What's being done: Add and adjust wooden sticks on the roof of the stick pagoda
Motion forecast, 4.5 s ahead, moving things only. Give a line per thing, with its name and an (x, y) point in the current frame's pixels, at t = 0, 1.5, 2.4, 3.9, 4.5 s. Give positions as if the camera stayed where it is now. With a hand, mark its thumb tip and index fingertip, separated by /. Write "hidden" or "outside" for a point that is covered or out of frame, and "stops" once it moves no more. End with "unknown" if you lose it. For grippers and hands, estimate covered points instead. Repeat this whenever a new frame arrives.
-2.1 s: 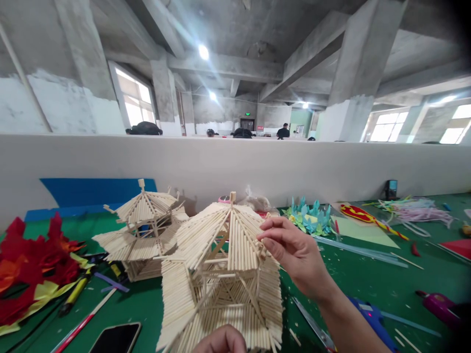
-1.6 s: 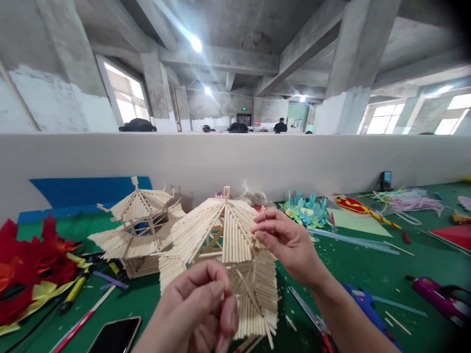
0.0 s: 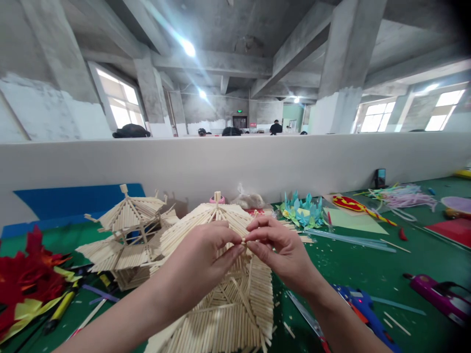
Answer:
right hand: (250, 247)/(243, 244) (249, 246)/(247, 247) (247, 247)/(243, 246) (244, 237)/(241, 249) (246, 232)/(243, 245)

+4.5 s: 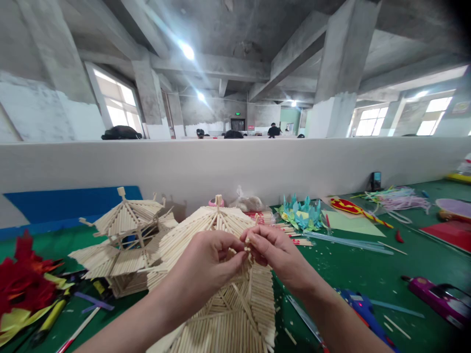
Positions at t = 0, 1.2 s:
right hand: (248, 236)/(245, 249) (269, 234)/(263, 251)

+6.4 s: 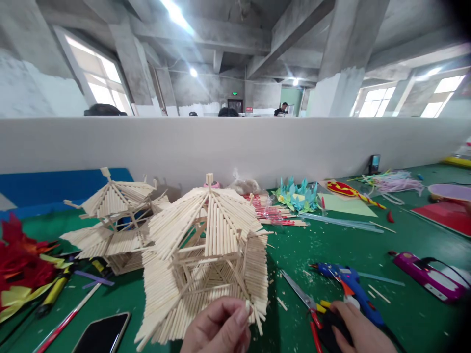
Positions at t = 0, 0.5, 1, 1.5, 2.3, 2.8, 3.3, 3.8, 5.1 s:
short wooden stick piece: hidden hidden hidden (247, 267) (239, 253) (239, 251) (241, 247) stops
right hand: (338, 324)/(329, 313) (363, 298)/(365, 294) (303, 284)/(299, 274) (254, 275)/(248, 271) (249, 257)/(243, 259) (247, 254)/(243, 258) (253, 257)/(248, 254) (253, 261)/(239, 251) (250, 255)/(239, 247)

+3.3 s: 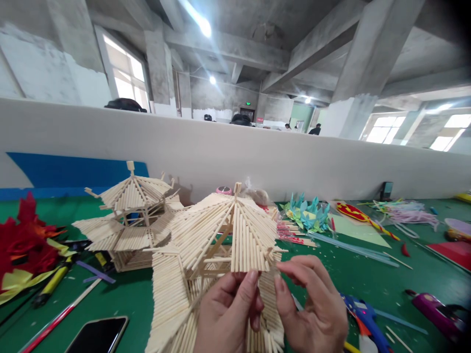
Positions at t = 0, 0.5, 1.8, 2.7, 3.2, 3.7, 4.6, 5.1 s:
short wooden stick piece: (269, 263) (267, 260) (266, 260) (266, 258) (266, 258) (266, 258) (267, 255) (267, 253)
right hand: (283, 277)/(279, 272) (278, 279)/(268, 268) (276, 273)/(270, 264) (275, 267)/(288, 252) (270, 270)/(284, 244) (286, 272)/(281, 284) (267, 269)/(275, 250) (266, 267)/(270, 254)

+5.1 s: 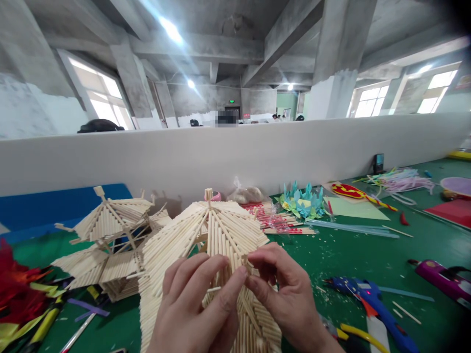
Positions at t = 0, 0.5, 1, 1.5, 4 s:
left hand: (218, 287)/(242, 274) (221, 287)/(241, 273) (219, 288)/(241, 274) (217, 291)/(243, 277) outside
right hand: (244, 279)/(247, 264) (245, 280)/(248, 264) (245, 279)/(249, 261) (243, 282)/(252, 250) (309, 338)/outside

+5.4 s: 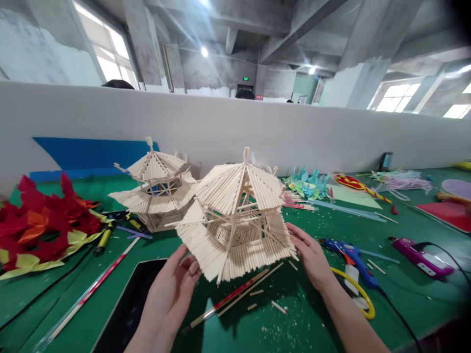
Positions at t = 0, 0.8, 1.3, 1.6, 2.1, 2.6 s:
large wooden stick pagoda: (237, 218) (235, 224) (235, 228) (235, 226) (241, 217) (241, 213)
right hand: (290, 236)/(286, 225) (302, 204)/(297, 202) (304, 233)/(299, 226) (302, 235)/(294, 229) (301, 257)/(297, 246) (298, 285)/(298, 276)

